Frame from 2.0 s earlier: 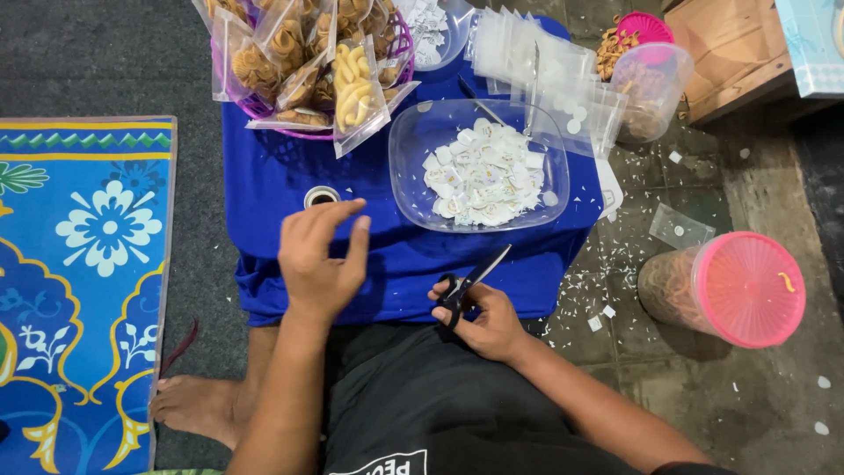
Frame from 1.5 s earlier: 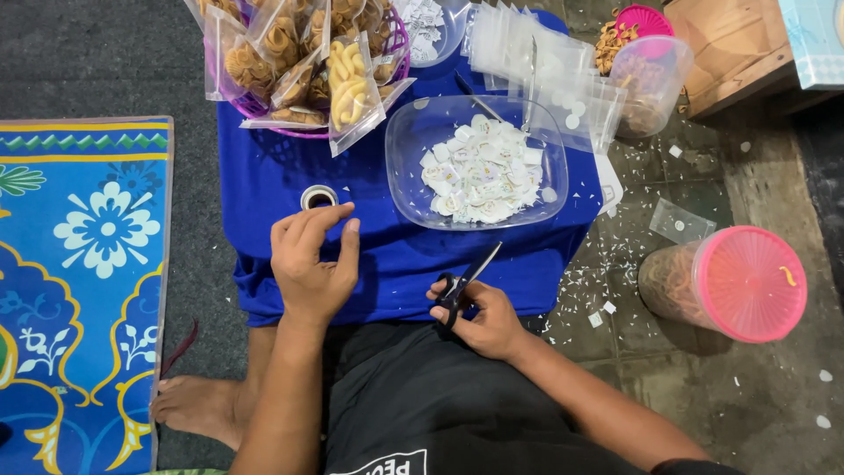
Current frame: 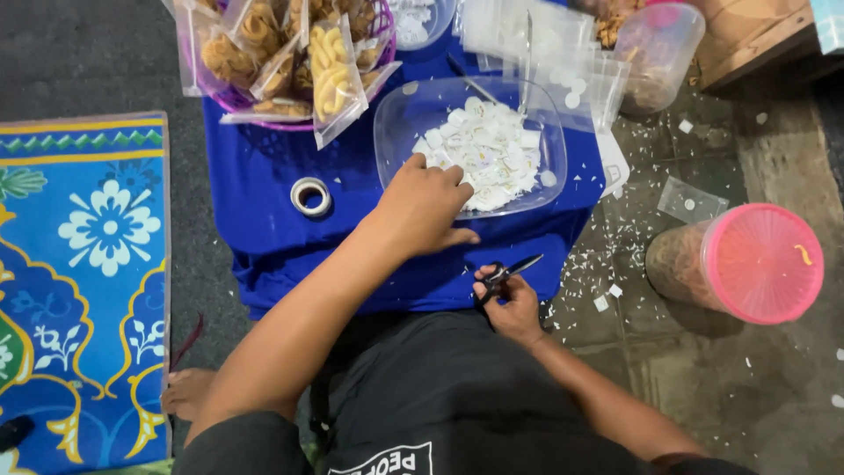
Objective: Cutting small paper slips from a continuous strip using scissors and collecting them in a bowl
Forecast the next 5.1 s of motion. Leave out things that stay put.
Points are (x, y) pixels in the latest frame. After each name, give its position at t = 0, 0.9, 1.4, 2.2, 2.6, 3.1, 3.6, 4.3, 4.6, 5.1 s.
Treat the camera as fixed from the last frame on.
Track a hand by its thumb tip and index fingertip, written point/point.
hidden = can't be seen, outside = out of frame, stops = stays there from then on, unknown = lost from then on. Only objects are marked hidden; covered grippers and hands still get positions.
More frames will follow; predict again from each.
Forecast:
black-handled scissors: (502, 274) (481, 273) stops
roll of white label strip: (310, 197) (310, 195) (309, 194) (326, 199) (329, 204) (323, 198) (324, 198) (334, 201) stops
left hand: (469, 238)/(458, 194) (322, 221)/(316, 198) (322, 211)/(311, 209) (305, 188)/(311, 172) (309, 192)/(314, 189) (297, 180)/(304, 172) (339, 210)/(317, 180) (308, 204)/(307, 181) (308, 213)/(303, 191) (322, 223)/(322, 192)

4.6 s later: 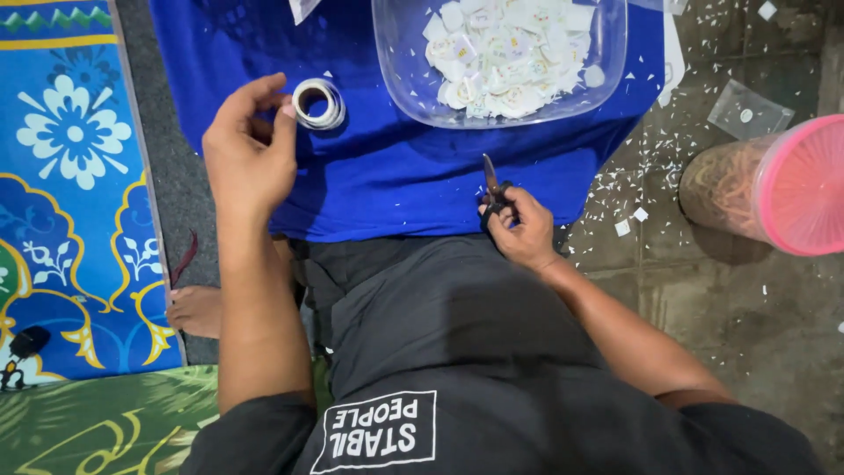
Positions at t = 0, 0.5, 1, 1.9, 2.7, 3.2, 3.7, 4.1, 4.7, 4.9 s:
roll of white label strip: (316, 104) (324, 101) (320, 102) (319, 101) (319, 98) (299, 86) (289, 88) (289, 87) (287, 88) (287, 96)
left hand: (287, 113)/(276, 81) (307, 125)/(302, 83) (295, 117)/(286, 85) (296, 129)/(286, 133) (306, 138)/(284, 98) (321, 104)/(291, 100) (294, 124)/(304, 104) (308, 121)/(309, 101) (316, 129)/(317, 128) (325, 126)/(330, 121)

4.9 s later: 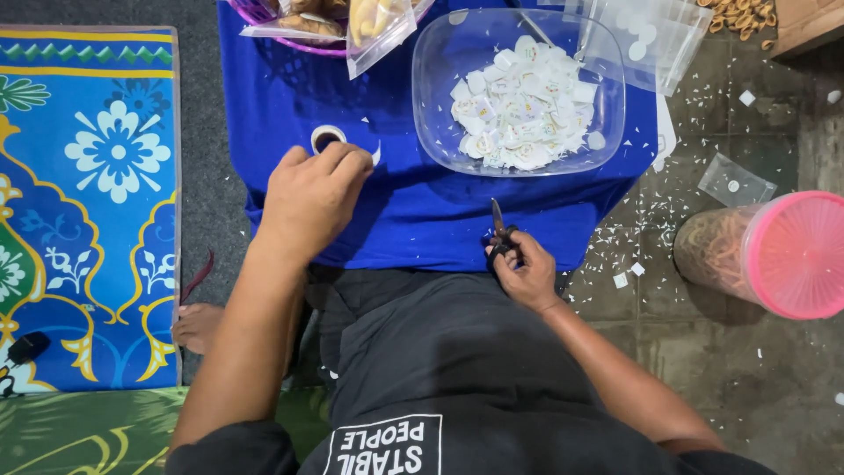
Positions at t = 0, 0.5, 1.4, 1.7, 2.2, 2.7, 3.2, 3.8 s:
black-handled scissors: (500, 234) (491, 243) (460, 247) stops
roll of white label strip: (328, 140) (323, 150) (339, 165) (339, 168) (343, 164) (377, 179) (375, 181) (351, 158)
left hand: (358, 167)/(363, 163) (382, 168)/(398, 151) (409, 165)/(417, 132) (411, 167)/(418, 137) (412, 164)/(420, 140) (407, 171)/(406, 152) (402, 172)/(409, 164) (401, 173)/(405, 165)
right hand: (489, 253)/(496, 237) (480, 263)/(491, 250) (460, 280)/(463, 286) stops

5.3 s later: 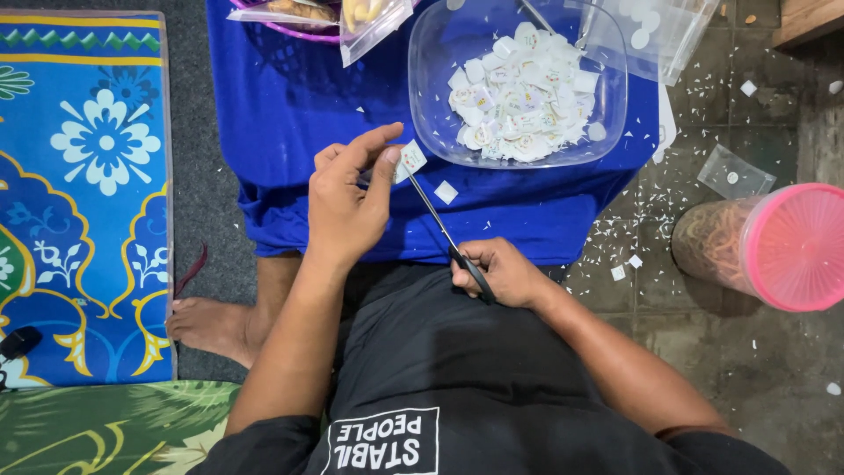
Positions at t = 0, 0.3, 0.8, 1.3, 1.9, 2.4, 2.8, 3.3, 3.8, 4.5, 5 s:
black-handled scissors: (452, 245) (451, 246) (451, 245) (452, 246) (453, 244) (454, 244) (454, 245) (454, 244) (519, 188) (527, 200) (588, 212)
roll of white label strip: (371, 170) (371, 171) (371, 171) (372, 172) (358, 177) (371, 184) (389, 187) (389, 188) (415, 212) (401, 186) (359, 154)
left hand: (393, 153)/(401, 129) (394, 154)/(403, 132) (393, 154)/(403, 132) (393, 153)/(403, 134) (385, 159)/(386, 138) (387, 166)/(396, 158) (391, 169)/(395, 154) (389, 167)/(394, 149) (434, 211)/(435, 156) (410, 201)/(393, 174) (345, 161)/(342, 148)
right hand: (447, 280)/(466, 284) (446, 280)/(466, 284) (447, 279)/(467, 285) (447, 278)/(464, 286) (449, 279)/(468, 286) (451, 279)/(469, 287) (450, 279)/(469, 287) (455, 277)/(462, 286) (450, 228)/(469, 213) (464, 222)/(486, 218) (521, 219)/(539, 219)

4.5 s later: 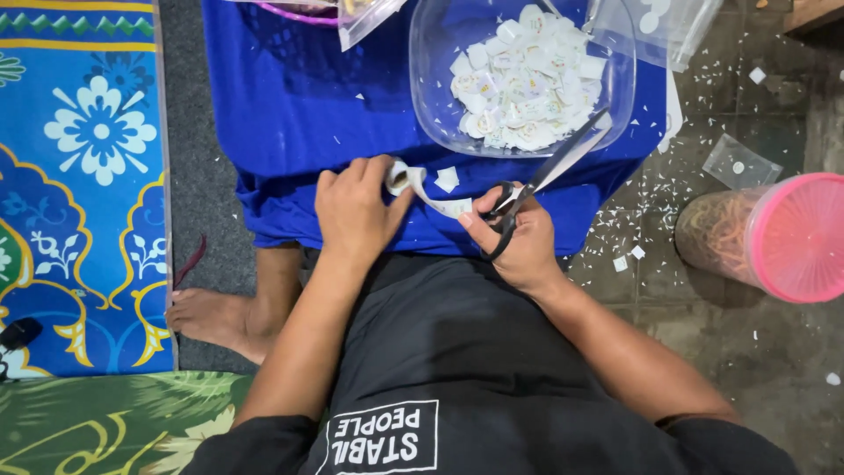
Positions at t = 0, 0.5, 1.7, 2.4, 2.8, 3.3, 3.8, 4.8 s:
black-handled scissors: (527, 191) (590, 203) (588, 210) (521, 232) (502, 255) (498, 254) stops
roll of white label strip: (398, 177) (355, 143) (295, 115) (289, 112) stops
left hand: (409, 191)/(391, 164) (341, 151)/(338, 138) (480, 227)/(478, 221) (448, 198)/(451, 189) (445, 174)/(447, 171) (445, 175)/(446, 178) (445, 183)/(446, 187) (448, 184)/(451, 188)
right hand: (463, 214)/(485, 209) (521, 211)/(540, 211) (502, 232)/(523, 223) (495, 279)/(501, 251) (498, 308)/(511, 289) (494, 304)/(507, 293) stops

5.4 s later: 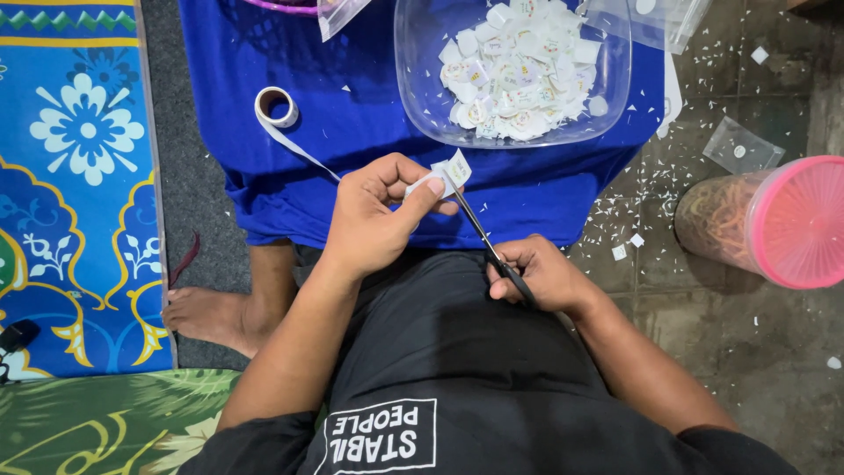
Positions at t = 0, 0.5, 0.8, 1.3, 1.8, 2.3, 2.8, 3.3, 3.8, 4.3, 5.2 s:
black-handled scissors: (491, 248) (491, 248) (489, 247) (488, 249) (499, 214) (479, 221) (507, 208) (503, 231) (485, 248) stops
left hand: (439, 185)/(442, 189) (441, 185)/(444, 189) (441, 186)/(445, 188) (431, 191)/(431, 185) (453, 217)/(463, 196) (449, 237)/(470, 194) (431, 246)/(429, 233) (419, 183)/(426, 178) (416, 174)/(420, 177) (423, 182)/(429, 187) (425, 184)/(428, 191)
right hand: (488, 298)/(507, 292) (486, 298)/(507, 291) (484, 298)/(505, 292) (480, 292)/(500, 290) (464, 241)/(470, 222) (448, 253)/(453, 237) (468, 233)/(474, 227) (488, 289)/(493, 261) (486, 304)/(495, 284) stops

